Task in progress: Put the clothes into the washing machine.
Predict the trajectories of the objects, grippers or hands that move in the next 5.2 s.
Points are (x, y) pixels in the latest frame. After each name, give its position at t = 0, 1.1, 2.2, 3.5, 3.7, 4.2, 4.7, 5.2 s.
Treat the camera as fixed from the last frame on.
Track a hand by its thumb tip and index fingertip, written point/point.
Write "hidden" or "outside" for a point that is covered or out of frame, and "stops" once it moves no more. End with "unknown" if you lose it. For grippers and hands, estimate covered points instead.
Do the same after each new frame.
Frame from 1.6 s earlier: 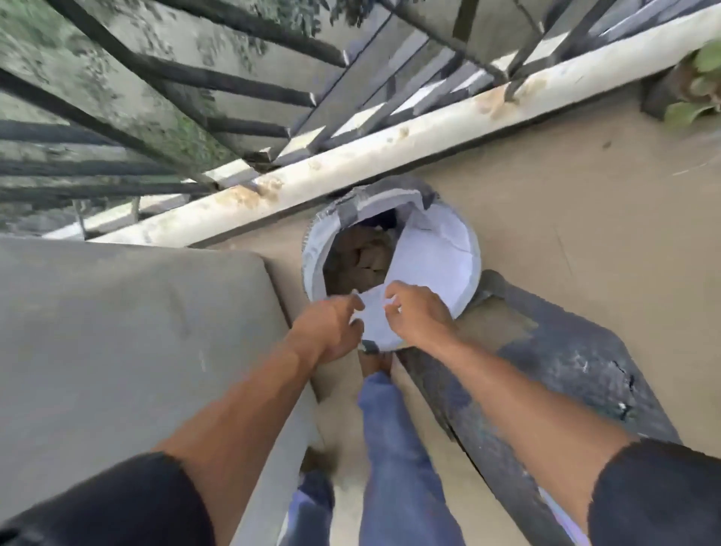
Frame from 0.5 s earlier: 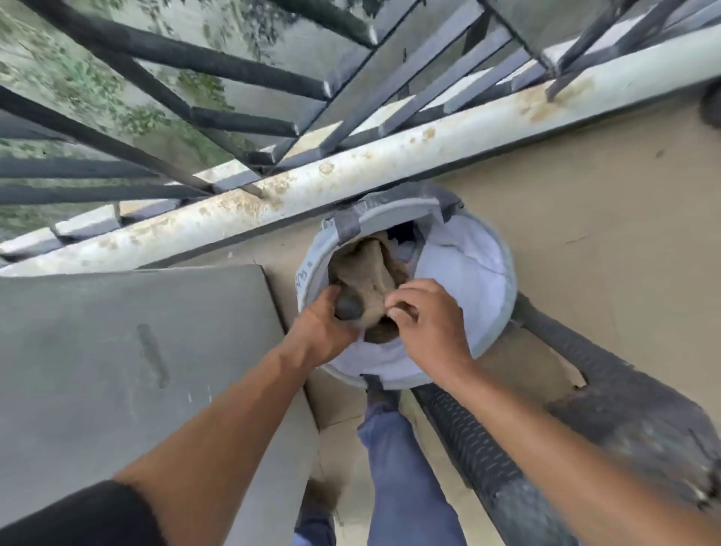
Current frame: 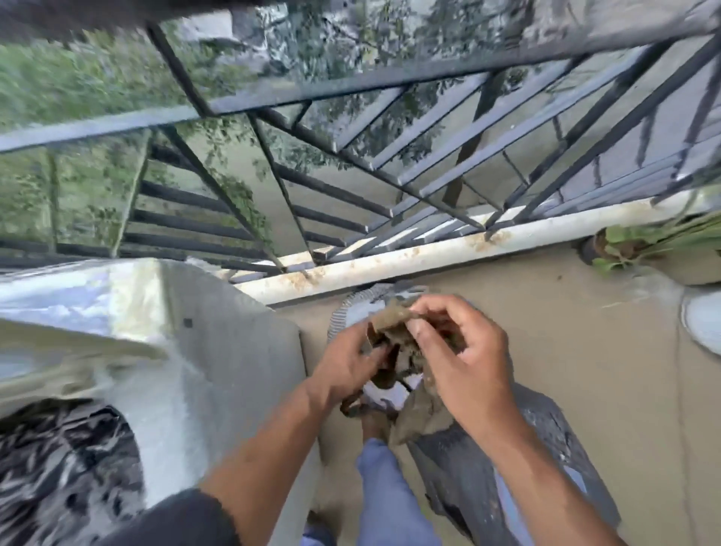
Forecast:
khaki brown shorts: (412, 366) outside (66, 538) outside stops
bunch of grey and blue clothes: hidden hidden hidden hidden hidden (394, 325) (376, 328) (375, 326)
left hand: (389, 341)/(387, 333) outside outside (233, 495)/(248, 492) (340, 424)/(350, 417) (408, 360)/(399, 360) (355, 339)/(336, 319) (352, 336)/(333, 315)
right hand: (417, 320)/(413, 310) outside outside (275, 486)/(279, 470) (364, 419)/(360, 419) (405, 361)/(403, 354) (374, 347)/(378, 344) (377, 338)/(376, 336)

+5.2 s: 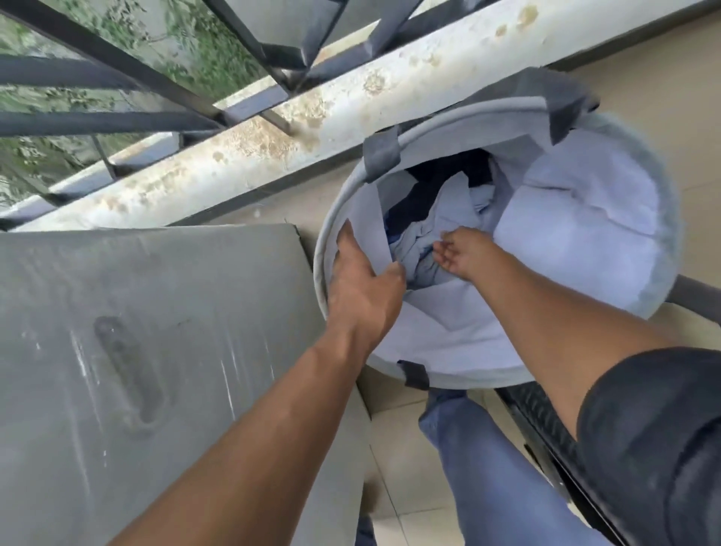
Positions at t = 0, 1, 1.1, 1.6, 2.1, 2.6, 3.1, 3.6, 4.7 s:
bunch of grey and blue clothes: (437, 214) hidden hidden hidden hidden hidden hidden hidden outside

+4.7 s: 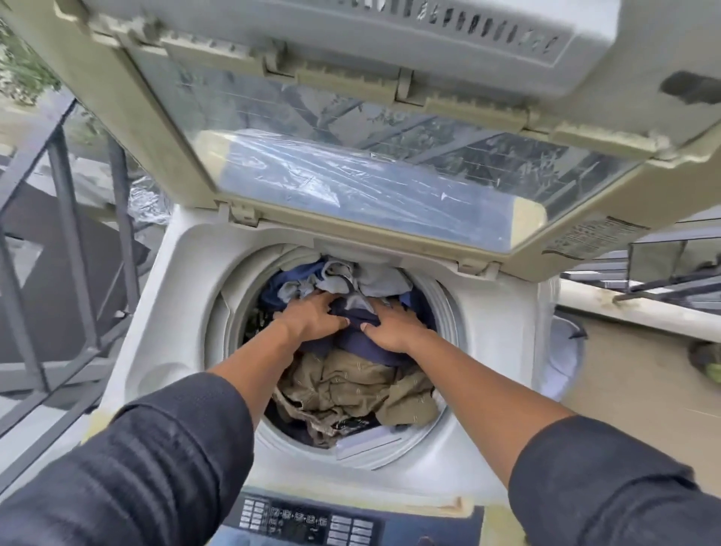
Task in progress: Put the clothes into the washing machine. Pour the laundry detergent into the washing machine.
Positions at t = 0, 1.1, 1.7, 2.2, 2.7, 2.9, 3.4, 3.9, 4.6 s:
grey detergent drawer: (351, 250) (354, 257) (354, 272) (360, 274) stops
clear plastic detergent tub: (658, 539) (658, 539) (658, 539) (658, 539) (658, 539) (658, 539) (658, 539) (668, 534) (635, 519)
left hand: (348, 318)/(334, 294) (324, 247)/(342, 254) (334, 268)/(346, 282) (329, 309)/(339, 311) (418, 347)/(421, 344) (496, 369)/(498, 369) (704, 468)/(705, 467) (699, 536)/(710, 543) (695, 534)/(684, 529)
right hand: (358, 322)/(367, 295) (381, 266)/(373, 265) (386, 281)/(371, 290) (396, 309)/(388, 312) (480, 362)/(469, 364) (563, 396)/(553, 393) outside outside outside

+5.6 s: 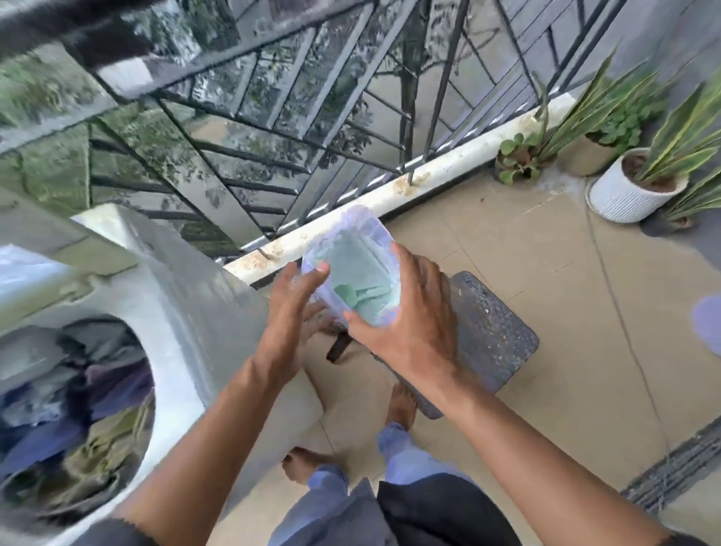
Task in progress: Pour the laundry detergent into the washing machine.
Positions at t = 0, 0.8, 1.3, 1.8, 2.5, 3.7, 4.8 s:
clear plastic detergent tub: (355, 270) (108, 391) outside outside outside outside outside
small green scoop: (358, 296) (112, 405) outside outside outside outside outside
left hand: (325, 270)/(307, 259) outside outside outside outside outside outside
right hand: (345, 314)/(391, 247) (98, 408)/(83, 396) outside outside outside outside outside

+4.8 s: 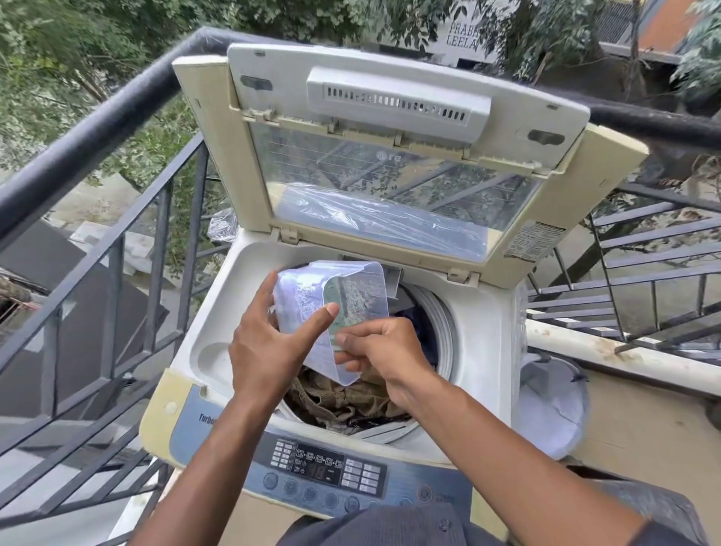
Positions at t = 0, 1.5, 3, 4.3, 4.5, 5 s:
clear plastic detergent tub: (332, 315) (309, 311) (323, 322) (327, 323) (329, 317) (320, 317)
small green scoop: (340, 335) (357, 270) (391, 277) (328, 334) (327, 345) (342, 320)
left hand: (337, 305)/(278, 263) (286, 298)/(252, 304) (301, 308)/(264, 310) (311, 318)/(279, 293) (310, 312)/(273, 288) (307, 302)/(264, 297)
right hand: (334, 340)/(338, 338) (381, 271)/(379, 269) (407, 279)/(397, 276) (362, 348)/(352, 347) (339, 346)/(332, 351) (374, 320)/(370, 317)

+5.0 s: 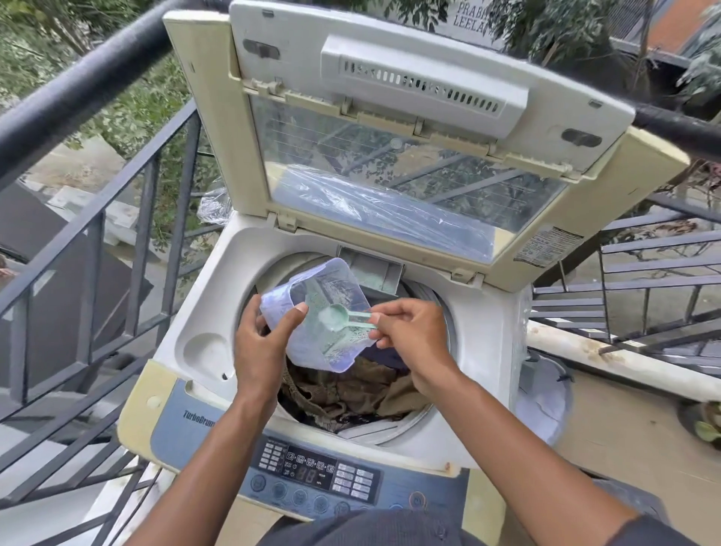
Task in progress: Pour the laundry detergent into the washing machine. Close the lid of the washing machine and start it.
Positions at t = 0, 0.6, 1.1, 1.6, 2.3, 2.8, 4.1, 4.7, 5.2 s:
clear plastic detergent tub: (318, 315) (315, 311) (318, 312) (313, 315) (351, 342) (460, 372) outside outside outside
small green scoop: (341, 319) (386, 270) (397, 269) (374, 261) (356, 371) (463, 412) outside outside hidden
left hand: (306, 301)/(258, 289) (298, 296)/(252, 293) (300, 307)/(282, 300) (290, 304)/(248, 299) (324, 335)/(324, 328) (434, 365)/(416, 345) outside/(699, 545) outside (699, 542)/(686, 541)
right hand: (374, 320)/(371, 317) (408, 268)/(402, 265) (415, 278)/(407, 277) (398, 272)/(389, 267) (364, 348)/(360, 343) (510, 369)/(500, 366) outside outside outside/(703, 545)

